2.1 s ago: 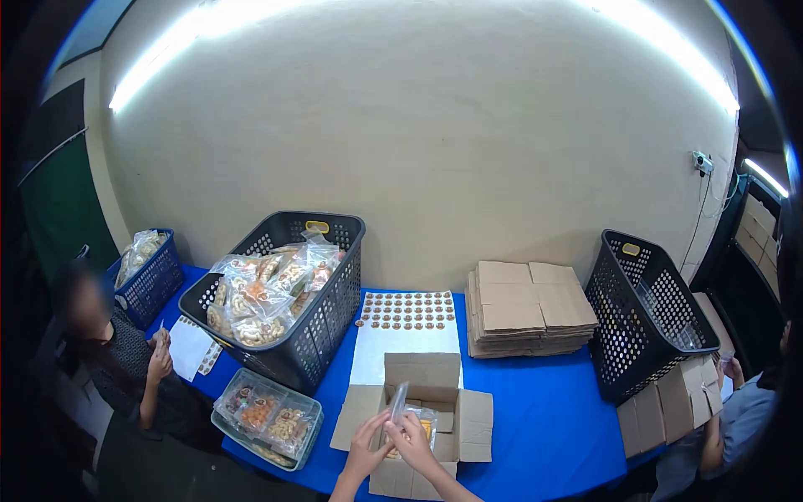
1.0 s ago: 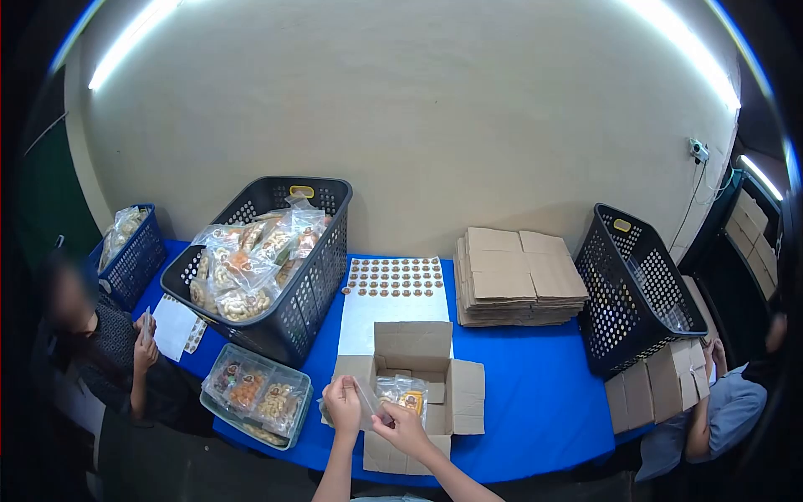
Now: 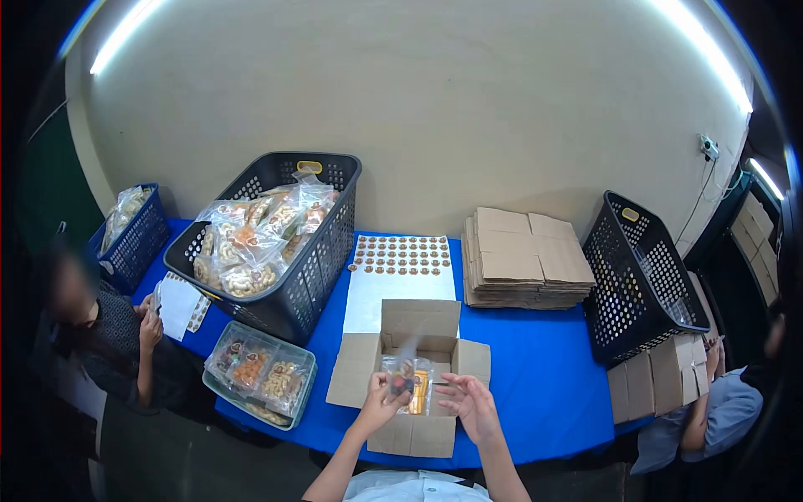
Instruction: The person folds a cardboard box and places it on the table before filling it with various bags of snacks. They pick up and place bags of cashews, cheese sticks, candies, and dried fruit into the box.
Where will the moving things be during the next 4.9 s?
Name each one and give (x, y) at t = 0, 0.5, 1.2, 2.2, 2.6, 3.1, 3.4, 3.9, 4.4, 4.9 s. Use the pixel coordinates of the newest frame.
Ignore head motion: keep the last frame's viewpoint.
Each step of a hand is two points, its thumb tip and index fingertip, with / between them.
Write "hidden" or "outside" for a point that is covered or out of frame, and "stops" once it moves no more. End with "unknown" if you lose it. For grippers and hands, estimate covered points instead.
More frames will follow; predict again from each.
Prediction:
clear bag of colorful candies: (401, 371) (423, 385) (419, 393) (432, 386) (434, 386) (437, 386) (437, 389) (431, 387) (421, 389) (421, 389)
left hand: (405, 392)/(400, 377) (412, 403)/(417, 406) (414, 389)/(419, 390) (422, 398)/(417, 376) (417, 397)/(414, 375) (418, 417)/(415, 378) (414, 413)/(410, 380) (418, 403)/(404, 376) (403, 397)/(396, 404) (401, 399)/(394, 406)
right hand: (471, 381)/(455, 378) (434, 408)/(428, 419) (428, 407)/(422, 417) (448, 383)/(452, 371) (423, 398)/(427, 377) (426, 399)/(429, 378) (422, 402)/(429, 381) (431, 385)/(443, 366) (424, 384)/(422, 385) (308, 280)/(307, 278)

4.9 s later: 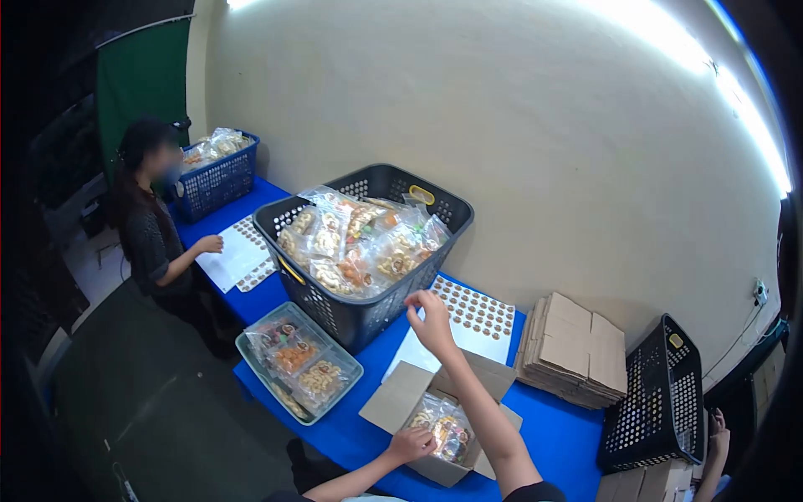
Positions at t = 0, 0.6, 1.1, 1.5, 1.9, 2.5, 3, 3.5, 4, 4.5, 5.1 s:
clear bag of cashews: (401, 255) (398, 246) (378, 255) (448, 326) (479, 461) (477, 406) (480, 415) (477, 415) (485, 417) (482, 411) (488, 421)
left hand: (434, 439)/(425, 443) (430, 457)/(423, 455) (428, 457)/(425, 451) (433, 445)/(424, 446) (436, 439)/(428, 441) (467, 417)/(458, 418) (472, 429)/(466, 429) (465, 422)/(460, 427) (476, 420)/(470, 426) (477, 417)/(469, 418) (479, 428)/(471, 429)
right hand: (412, 307)/(411, 305) (388, 276)/(397, 241) (397, 250)/(396, 251) (461, 338)/(456, 337) (495, 468)/(493, 466) (491, 425)/(487, 421) (480, 428)/(478, 424) (475, 428)/(471, 425) (488, 424)/(480, 424) (481, 415)/(480, 412) (497, 421)/(492, 418)

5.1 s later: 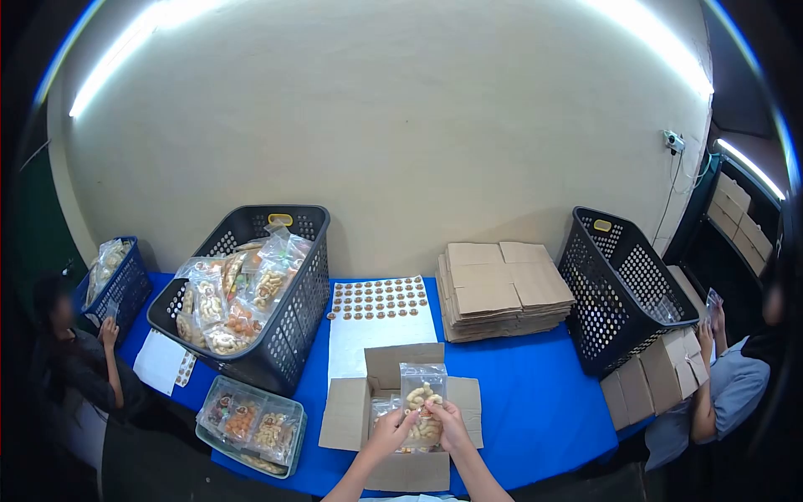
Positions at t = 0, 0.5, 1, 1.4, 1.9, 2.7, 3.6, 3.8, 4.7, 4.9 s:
clear bag of cashews: (423, 404) (407, 404) (402, 392) (395, 407) (400, 405) (410, 412) (426, 415) (427, 415) (418, 429) (416, 431)
left hand: (416, 415)/(413, 417) (408, 412)/(410, 413) (397, 396)/(396, 402) (389, 410)/(391, 417) (396, 408)/(396, 414) (406, 425)/(406, 419) (425, 427)/(426, 421) (422, 428)/(421, 424) (409, 434)/(408, 435) (408, 437)/(407, 435)
right hand: (429, 401)/(424, 400) (416, 404)/(410, 402) (407, 398)/(403, 391) (404, 408)/(399, 402) (402, 417)/(405, 398) (417, 416)/(415, 412) (438, 413)/(432, 414) (438, 417)/(431, 415) (421, 435)/(419, 430) (422, 434)/(418, 430)

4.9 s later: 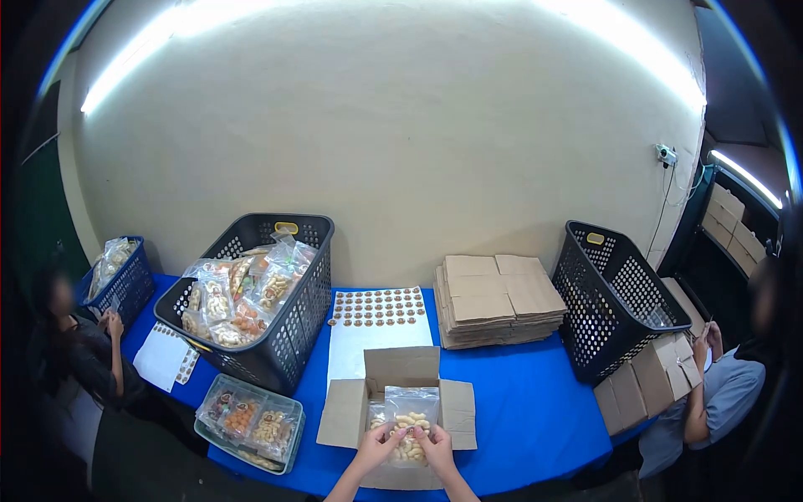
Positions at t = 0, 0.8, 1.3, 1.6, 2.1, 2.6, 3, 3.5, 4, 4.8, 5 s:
clear bag of cashews: (412, 425) (377, 426) (378, 423) (385, 418) (348, 420) (350, 422) (402, 387) (397, 401) (338, 403) (407, 396) (413, 400)
left hand: (403, 431)/(403, 430) (350, 411)/(354, 409) (353, 407)/(353, 408) (370, 413)/(369, 414) (340, 393)/(338, 397) (346, 389)/(345, 393) (397, 408)/(388, 390) (391, 393)/(390, 392) (335, 374)/(335, 382) (424, 427)/(408, 388) (402, 424)/(401, 404)
right hand: (417, 428)/(413, 425) (373, 438)/(376, 429) (381, 424)/(397, 401) (378, 422)/(387, 422) (365, 429)/(374, 433) (373, 428)/(378, 431) (409, 393)/(408, 395) (397, 398)/(408, 389) (366, 407)/(372, 405) (441, 395)/(437, 393) (450, 402)/(441, 400)

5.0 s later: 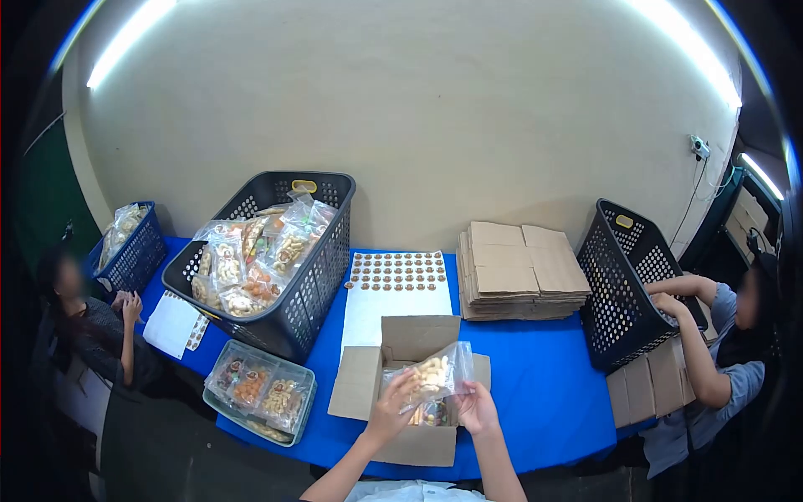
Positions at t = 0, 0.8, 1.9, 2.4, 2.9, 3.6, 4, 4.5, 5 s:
clear bag of cashews: (430, 375) (384, 394) (415, 380) (417, 382) (408, 378) stops
clear bag of orange dried fruit: (261, 281) (261, 281) (261, 281) (261, 281) (261, 281) (261, 281) (260, 285) (238, 275) (318, 332)
left hand: (419, 404)/(420, 384) (356, 387)/(353, 376) (429, 401)/(421, 379) (431, 400)/(420, 377) (393, 420)/(388, 420) (386, 418)/(382, 421) (384, 419)/(378, 416) (384, 417)/(383, 417) (386, 418)/(383, 422)
right hand: (470, 382)/(461, 380) (416, 407)/(416, 395) (464, 419)/(472, 406) (444, 423)/(448, 419) (408, 414)/(418, 412) (272, 334)/(275, 335) (247, 301)/(241, 272) (230, 268)/(232, 261) (353, 349)/(347, 346)

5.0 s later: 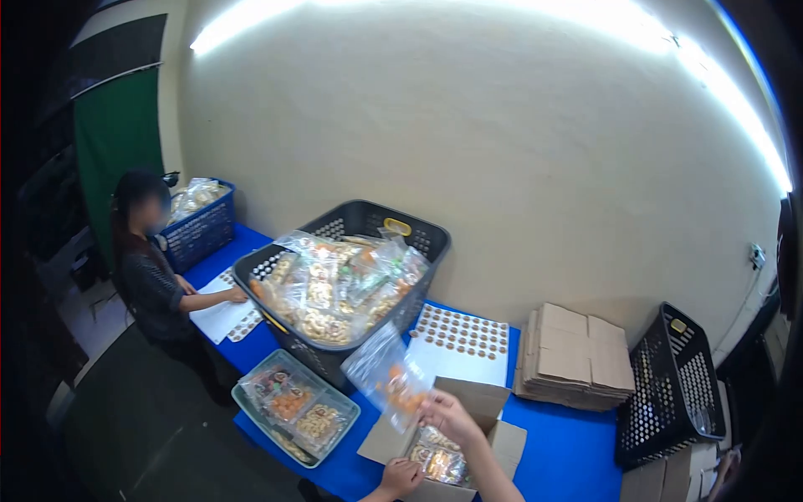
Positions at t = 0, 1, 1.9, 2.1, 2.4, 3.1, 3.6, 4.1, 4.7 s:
clear bag of orange dried fruit: (390, 378) (430, 439) (457, 438) (452, 431) (451, 432) (469, 426) (467, 433) (468, 428) (456, 421)
left hand: (422, 470)/(418, 472) (428, 444)/(430, 444) (453, 467)/(455, 459) (446, 459)/(447, 453) (445, 461)/(442, 454) (461, 449)/(459, 446) (458, 439)/(460, 436) (464, 438)/(462, 432) (456, 434)/(451, 422)
right hand: (426, 404)/(419, 399) (437, 468)/(433, 469) (462, 459)/(456, 457) (455, 453)/(449, 453) (451, 456)/(449, 464) (476, 444)/(465, 440) (472, 438)/(468, 434) (474, 432)/(473, 431) (462, 429)/(463, 424)

